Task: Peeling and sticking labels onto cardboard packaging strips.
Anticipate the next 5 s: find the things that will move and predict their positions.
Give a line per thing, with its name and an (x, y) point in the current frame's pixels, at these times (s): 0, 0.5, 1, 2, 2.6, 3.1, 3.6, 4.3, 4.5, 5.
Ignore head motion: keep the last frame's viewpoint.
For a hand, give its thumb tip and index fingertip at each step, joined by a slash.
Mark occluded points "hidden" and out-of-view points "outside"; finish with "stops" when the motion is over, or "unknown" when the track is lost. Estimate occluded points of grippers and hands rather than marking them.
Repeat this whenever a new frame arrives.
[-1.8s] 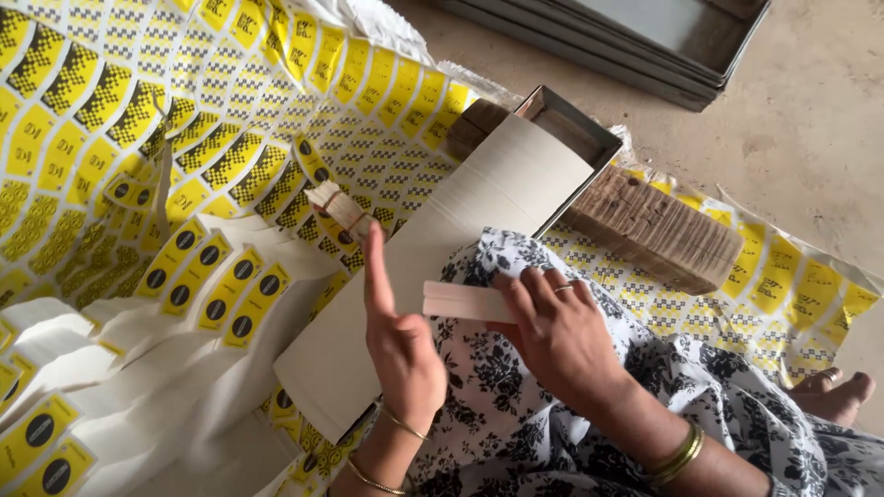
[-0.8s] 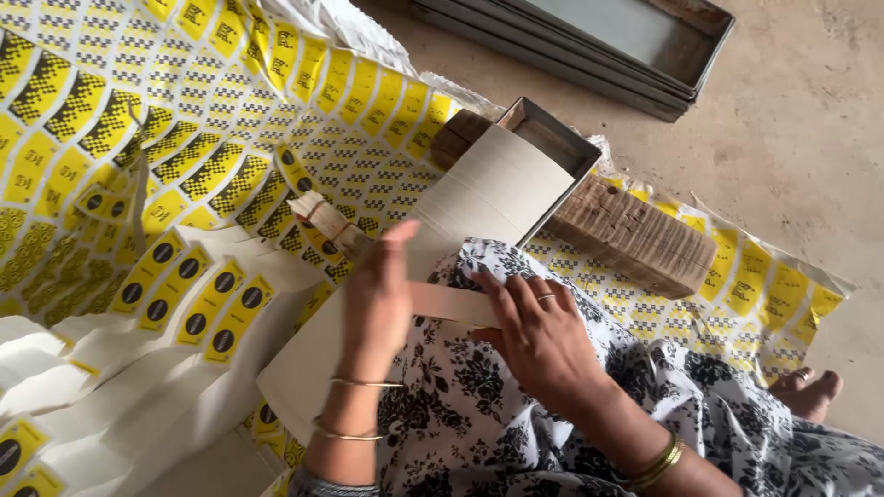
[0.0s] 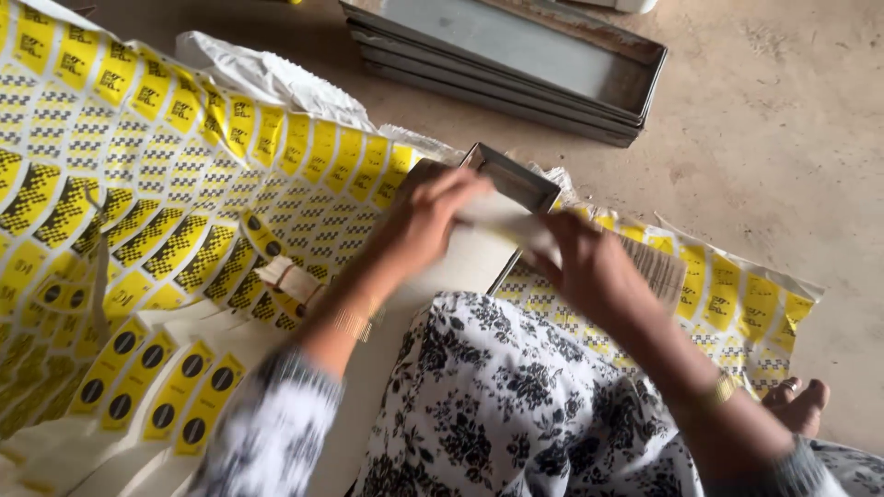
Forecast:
stack of yellow printed paper blanks: (503, 221) (490, 189) (501, 195) (501, 195) hidden hidden hidden hidden hidden hidden
stack of yellow printed paper blanks: hidden hidden hidden hidden hidden hidden hidden (76, 383) (37, 398) (131, 323)
left hand: (458, 208)/(483, 193) (452, 172)/(474, 161) (501, 217)/(478, 149) (528, 207)/(502, 147) (325, 269)/(306, 246) (165, 393)/(92, 316) (154, 401)/(43, 326) outside outside outside
right hand: (526, 252)/(533, 219) (511, 207)/(514, 185) (517, 203)/(517, 187) (556, 196)/(548, 183) (587, 185)/(571, 178) (240, 409)/(236, 402) (170, 313)/(186, 331) (66, 386)/(123, 366) (32, 422)/(71, 386) (124, 299)/(162, 297)

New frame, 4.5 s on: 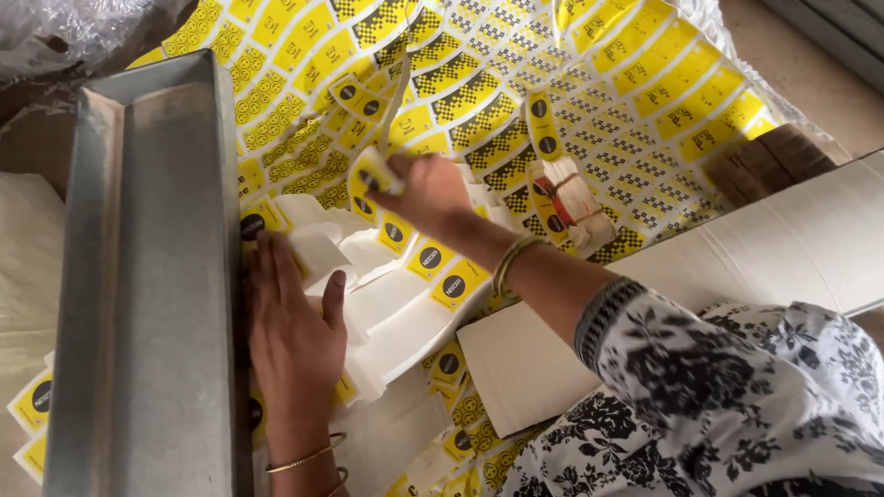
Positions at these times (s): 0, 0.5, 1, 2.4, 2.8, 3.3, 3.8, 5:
stack of yellow printed paper blanks: (376, 179) (452, 149) (705, 302) outside outside outside (802, 345) (875, 373)
left hand: (340, 274)/(274, 232) (344, 272)/(283, 228) (543, 308)/(523, 258) outside outside outside (784, 343)/(763, 258) (819, 317)/(813, 266)
right hand: (369, 198)/(397, 182) (464, 124)/(483, 137) (727, 279)/(714, 249) outside outside outside (794, 373)/(845, 315) outside

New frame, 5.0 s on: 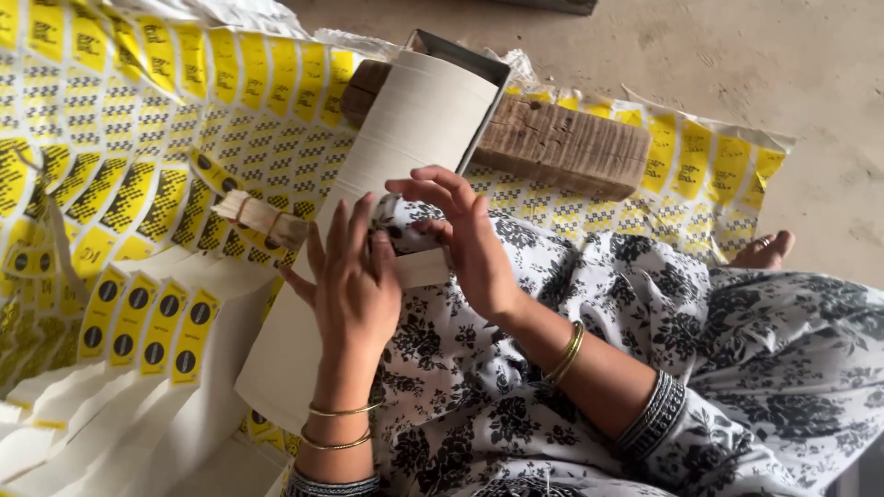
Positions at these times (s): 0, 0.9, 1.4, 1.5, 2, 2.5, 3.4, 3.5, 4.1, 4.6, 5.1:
stack of yellow printed paper blanks: (403, 271) (369, 278) (374, 287) (377, 289) (418, 88) (420, 60) (436, 78) hidden hidden hidden hidden
left hand: (384, 238)/(367, 198) (221, 257)/(241, 211) (287, 294)/(285, 220) (365, 308)/(338, 238) (355, 68)/(393, 49) (377, 52)/(403, 33) (468, 118)/(441, 37) (465, 115)/(438, 36) (432, 101)/(400, 32) (448, 138)/(433, 57) (442, 109)/(423, 56)
right hand: (460, 217)/(405, 185) (382, 301)/(376, 241) (394, 309)/(383, 251) (395, 308)/(385, 253) (444, 121)/(447, 82) (443, 88)/(448, 58) (481, 141)/(481, 107) (471, 144)/(469, 107) (468, 145)/(475, 95) (469, 142)/(470, 86) (472, 143)/(472, 82)

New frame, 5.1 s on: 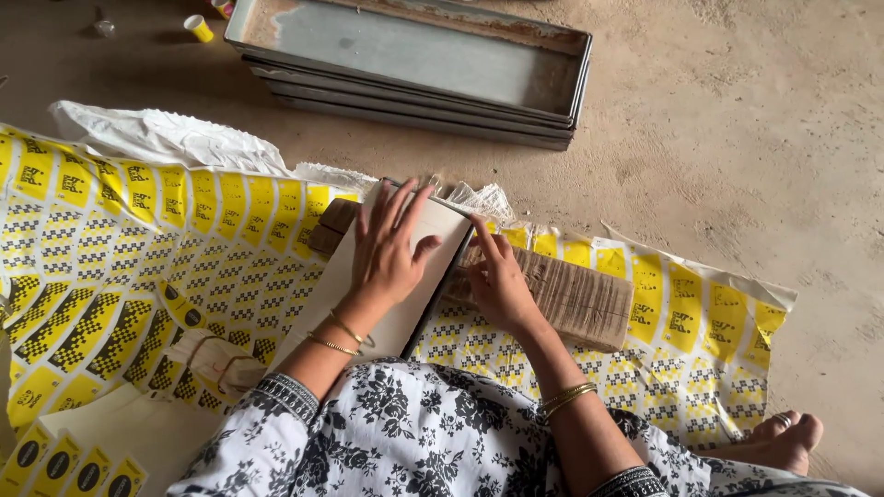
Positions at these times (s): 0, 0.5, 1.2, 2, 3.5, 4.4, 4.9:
left hand: (445, 242)/(429, 190) (410, 204)/(401, 177) (410, 195)/(400, 194) (438, 204)/(421, 165) outside outside/(25, 490) (86, 488)/(72, 447)
right hand: (476, 269)/(477, 213) (487, 274)/(471, 218) (490, 279)/(466, 222) (497, 270)/(476, 216) (159, 471)/(160, 450) (56, 480)/(113, 450) (78, 478)/(84, 461)

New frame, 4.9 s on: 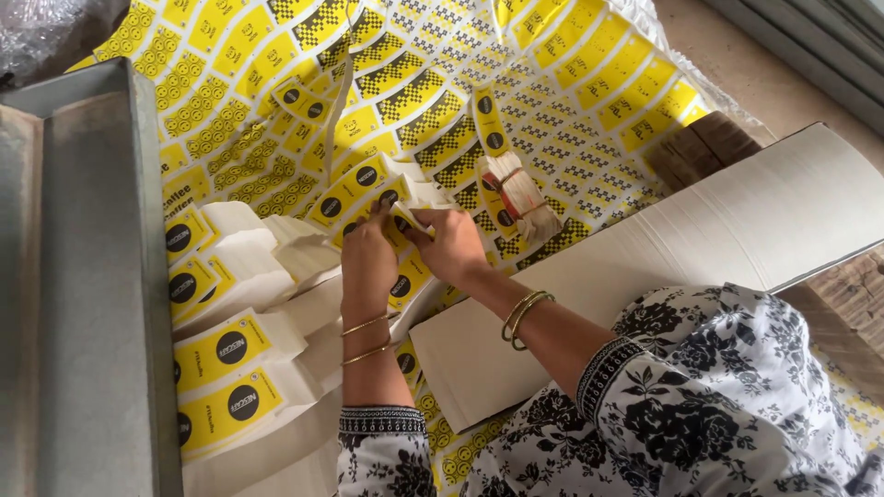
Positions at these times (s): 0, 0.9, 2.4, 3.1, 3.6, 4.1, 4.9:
thin stack of yellow printed paper blanks: (407, 224) (480, 205) (797, 362) (851, 370) (764, 329) (757, 329) (847, 128)
small bunch of yellow printed paper blanks: (409, 276) (507, 242) (415, 231) (445, 244) stops
left hand: (384, 241)/(385, 200) (391, 235)/(391, 202) (408, 232)/(392, 223) (773, 329)/(801, 323) (721, 326)/(716, 265) (730, 311)/(742, 299) (798, 92)/(841, 91)
right hand: (406, 231)/(407, 218) (505, 197)/(512, 184) (859, 354)/(809, 330) (864, 392)/outside (759, 352)/(775, 317) (774, 355)/(782, 329) (873, 162)/outside

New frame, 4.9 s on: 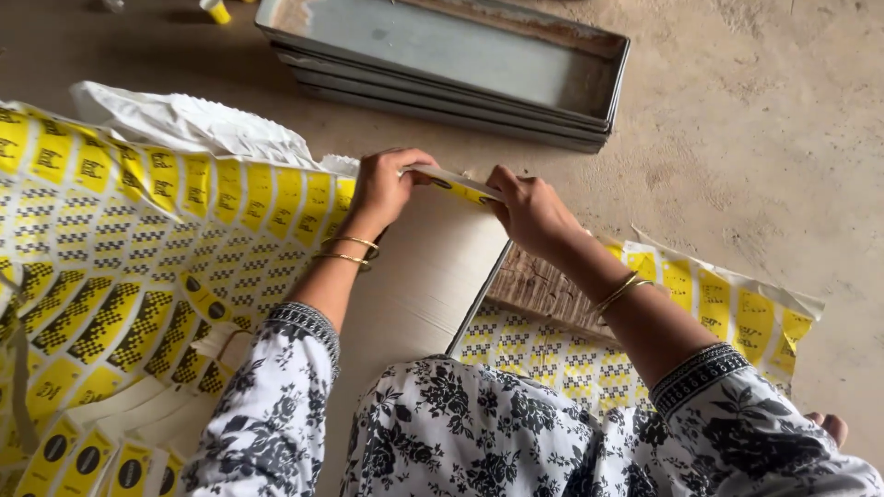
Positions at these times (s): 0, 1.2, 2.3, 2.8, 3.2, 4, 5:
left hand: (411, 172)/(434, 161) (410, 177)/(431, 169) (437, 209)/(419, 156) (445, 207)/(421, 171) (442, 189)/(417, 161) (460, 157)/(417, 138) (451, 182)/(404, 144)
right hand: (490, 200)/(498, 187) (500, 202)/(494, 204) (506, 224)/(515, 212) (571, 311)/(564, 301) (581, 312)/(573, 305) (586, 306)/(576, 304) (586, 314)/(598, 280)

